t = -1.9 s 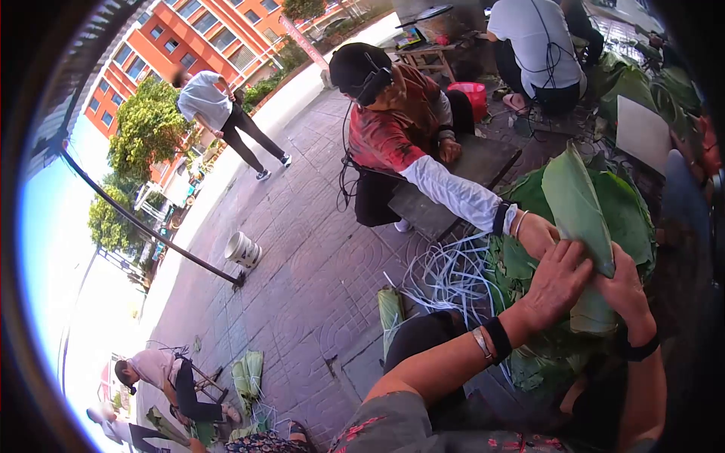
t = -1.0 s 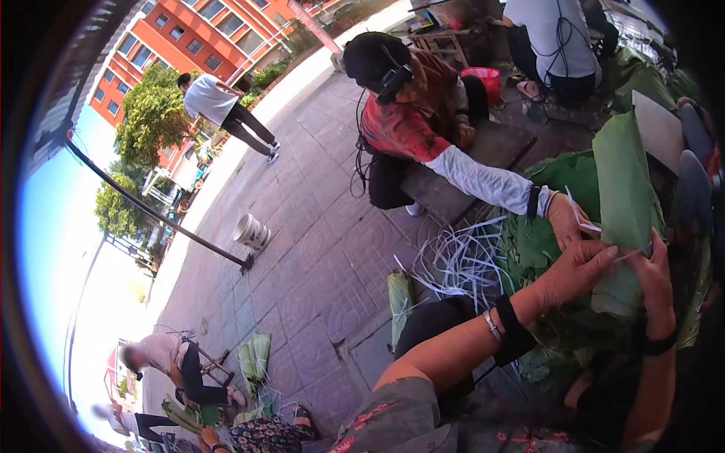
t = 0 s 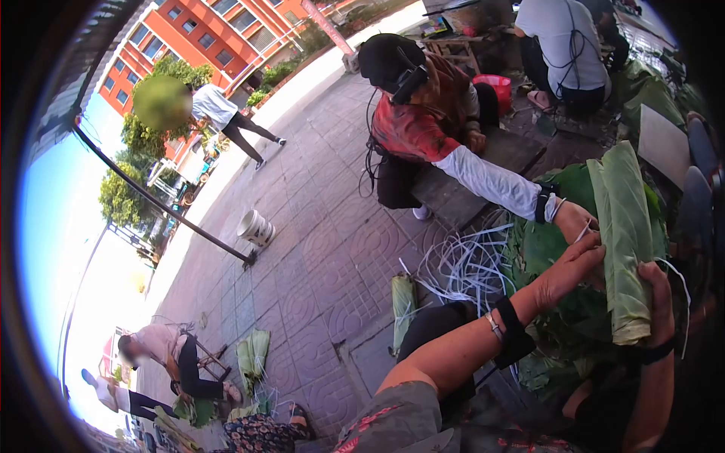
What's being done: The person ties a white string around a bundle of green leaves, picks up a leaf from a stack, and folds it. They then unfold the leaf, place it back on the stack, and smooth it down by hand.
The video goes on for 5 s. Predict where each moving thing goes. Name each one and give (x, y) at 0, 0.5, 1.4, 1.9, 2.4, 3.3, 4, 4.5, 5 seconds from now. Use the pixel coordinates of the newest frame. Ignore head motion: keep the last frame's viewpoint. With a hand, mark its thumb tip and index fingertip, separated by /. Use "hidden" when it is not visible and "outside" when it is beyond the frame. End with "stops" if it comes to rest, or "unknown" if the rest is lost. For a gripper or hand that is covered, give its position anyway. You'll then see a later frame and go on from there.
bundle of green and dried brown lotus leaves: (626, 241) (622, 247) (690, 229) (672, 237) (666, 240) (613, 236) (630, 235) (633, 237) (625, 243)
white plastic string: (586, 232) (583, 237) (506, 176) (491, 243) hidden hidden hidden hidden hidden
left hand: (599, 246)/(607, 236) (607, 275)/(615, 264) (480, 216)/(483, 219) (482, 272)/(484, 276) (480, 271)/(482, 274) (603, 223)/(620, 235) (590, 215)/(597, 209) (595, 233)/(593, 212) (592, 238)/(592, 228)
right hand: (648, 259)/(627, 255) (647, 266)/(623, 266) (701, 232)/(681, 225) (684, 234)/(667, 226) (679, 243)/(663, 233) (625, 249)/(616, 234) (660, 235)/(643, 234) (662, 232)/(643, 232) (650, 238)/(636, 231)

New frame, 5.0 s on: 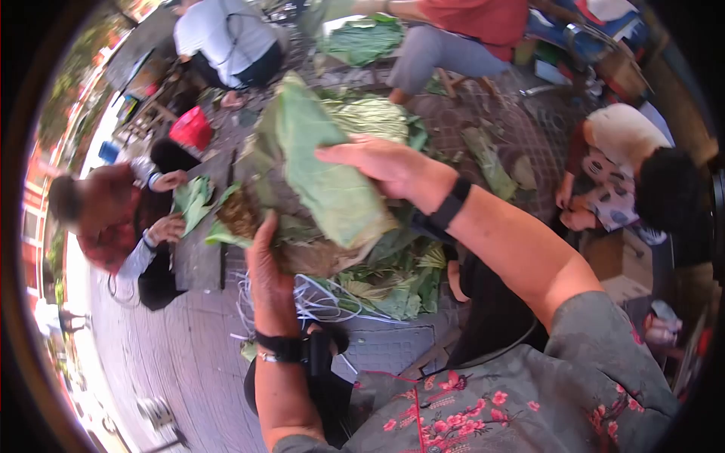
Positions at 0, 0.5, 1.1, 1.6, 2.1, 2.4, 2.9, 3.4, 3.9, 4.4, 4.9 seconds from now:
bundle of green and dried brown lotus leaves: (306, 181) (285, 182) (275, 194) (290, 181) (317, 161) (310, 166) (318, 156) (316, 162) stops
left hand: (269, 214)/(271, 201) (251, 215)/(263, 205) (251, 215)/(244, 197) (257, 218)/(250, 203) (270, 205)/(278, 197) (275, 203)/(281, 195) (297, 192)/(272, 185) (262, 218)/(275, 221) (313, 188)/(275, 176) (264, 195)/(265, 188) (265, 215)/(268, 211)
right hand: (316, 155)/(306, 160) (301, 212)/(320, 144) (330, 173)/(330, 156) (352, 121)/(340, 121) (379, 110)/(385, 107) (337, 172)/(328, 149) (366, 130)/(367, 132) (381, 137)/(386, 135) (372, 138)/(376, 136) (376, 136)/(378, 137) (398, 140)/(408, 143)

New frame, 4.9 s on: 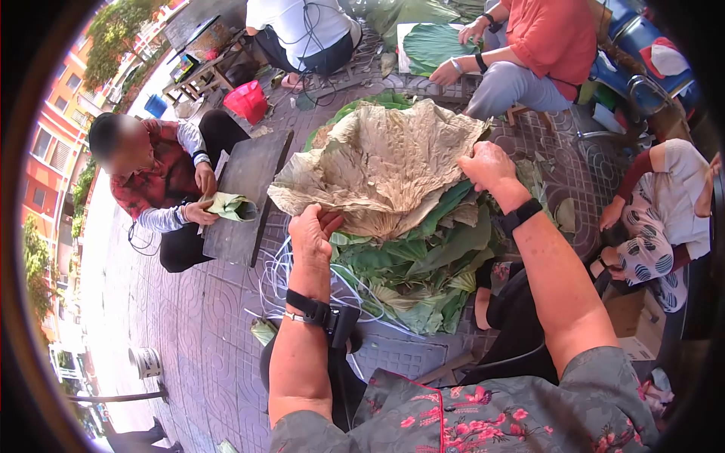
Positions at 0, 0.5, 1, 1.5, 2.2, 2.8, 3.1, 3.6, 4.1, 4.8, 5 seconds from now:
left hand: (317, 205)/(320, 201) (323, 194)/(330, 191) (338, 184)/(322, 163) (375, 177)/(345, 158) (403, 223)/(372, 191) (340, 234)/(335, 220) (347, 229)/(341, 216) (401, 228)/(398, 211) (360, 235)/(366, 191) (363, 242)/(376, 198) (363, 238)/(376, 196)
right hand: (465, 161)/(473, 166) (442, 153)/(454, 115) (394, 210)/(396, 172) (396, 205)/(396, 166) (392, 195)/(395, 160) (384, 222)/(384, 179) (393, 203)/(388, 179) (426, 196)/(404, 185) (419, 201)/(409, 197) (407, 190)/(418, 146) (408, 186)/(420, 144)

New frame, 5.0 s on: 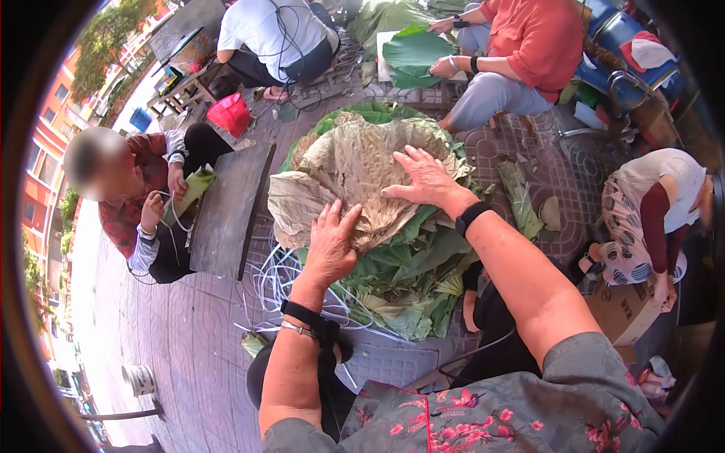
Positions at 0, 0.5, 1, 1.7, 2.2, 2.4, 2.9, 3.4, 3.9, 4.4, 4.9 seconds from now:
bundle of green lotus leaves: (254, 344) (254, 344) (254, 344) (254, 344) (254, 344) (254, 344) (254, 344) (252, 367) (263, 363) (265, 360) (287, 360)
white plastic string: hidden hidden hidden hidden hidden hidden (273, 363) (273, 363) (273, 363) (272, 360) (287, 357)
left hand: (345, 248)/(357, 206) (354, 241)/(362, 204) (324, 203)/(301, 184) (331, 186)/(315, 175) (330, 192)/(305, 186) (336, 193)/(306, 182) (279, 221)/(252, 210) (254, 359)/(250, 365) (287, 363)/(266, 368) (280, 366)/(269, 373) (291, 362)/(291, 369)

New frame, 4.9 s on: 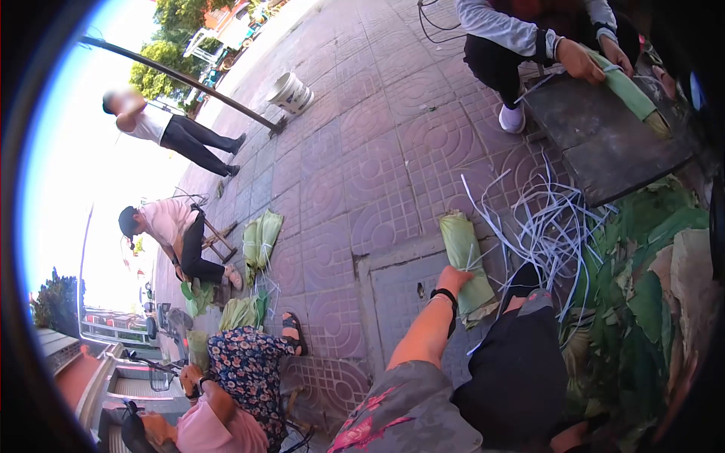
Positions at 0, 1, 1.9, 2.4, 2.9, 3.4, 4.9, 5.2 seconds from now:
white plastic string: (471, 265) hidden hidden hidden hidden hidden hidden (682, 256)

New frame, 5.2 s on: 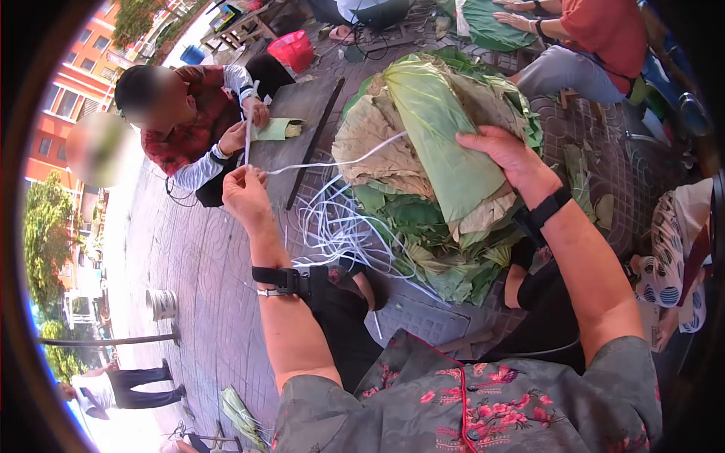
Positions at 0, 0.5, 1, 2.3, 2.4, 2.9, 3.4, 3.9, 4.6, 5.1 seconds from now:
bundle of green lotus leaves: (447, 142) (455, 135) (478, 124) (434, 125) (434, 125) (455, 128) (458, 129) (455, 128) (461, 125) (433, 129)
left hand: (252, 167)/(251, 169) (302, 190)/(284, 183) (416, 172)/(399, 149) (384, 128)/(404, 127) (383, 130)/(402, 129) (396, 127)/(365, 112) (442, 163)/(425, 132) (433, 161)/(433, 143) (382, 144)/(391, 125) (347, 165)/(343, 155)
right hand: (460, 136)/(454, 140) (470, 119)/(456, 127) (490, 110)/(476, 117) (452, 153)/(461, 121) (471, 134)/(471, 117) (527, 124)/(519, 123) (527, 126)/(523, 122) (525, 125)/(520, 121) (526, 125)/(522, 121) (531, 125)/(532, 122)

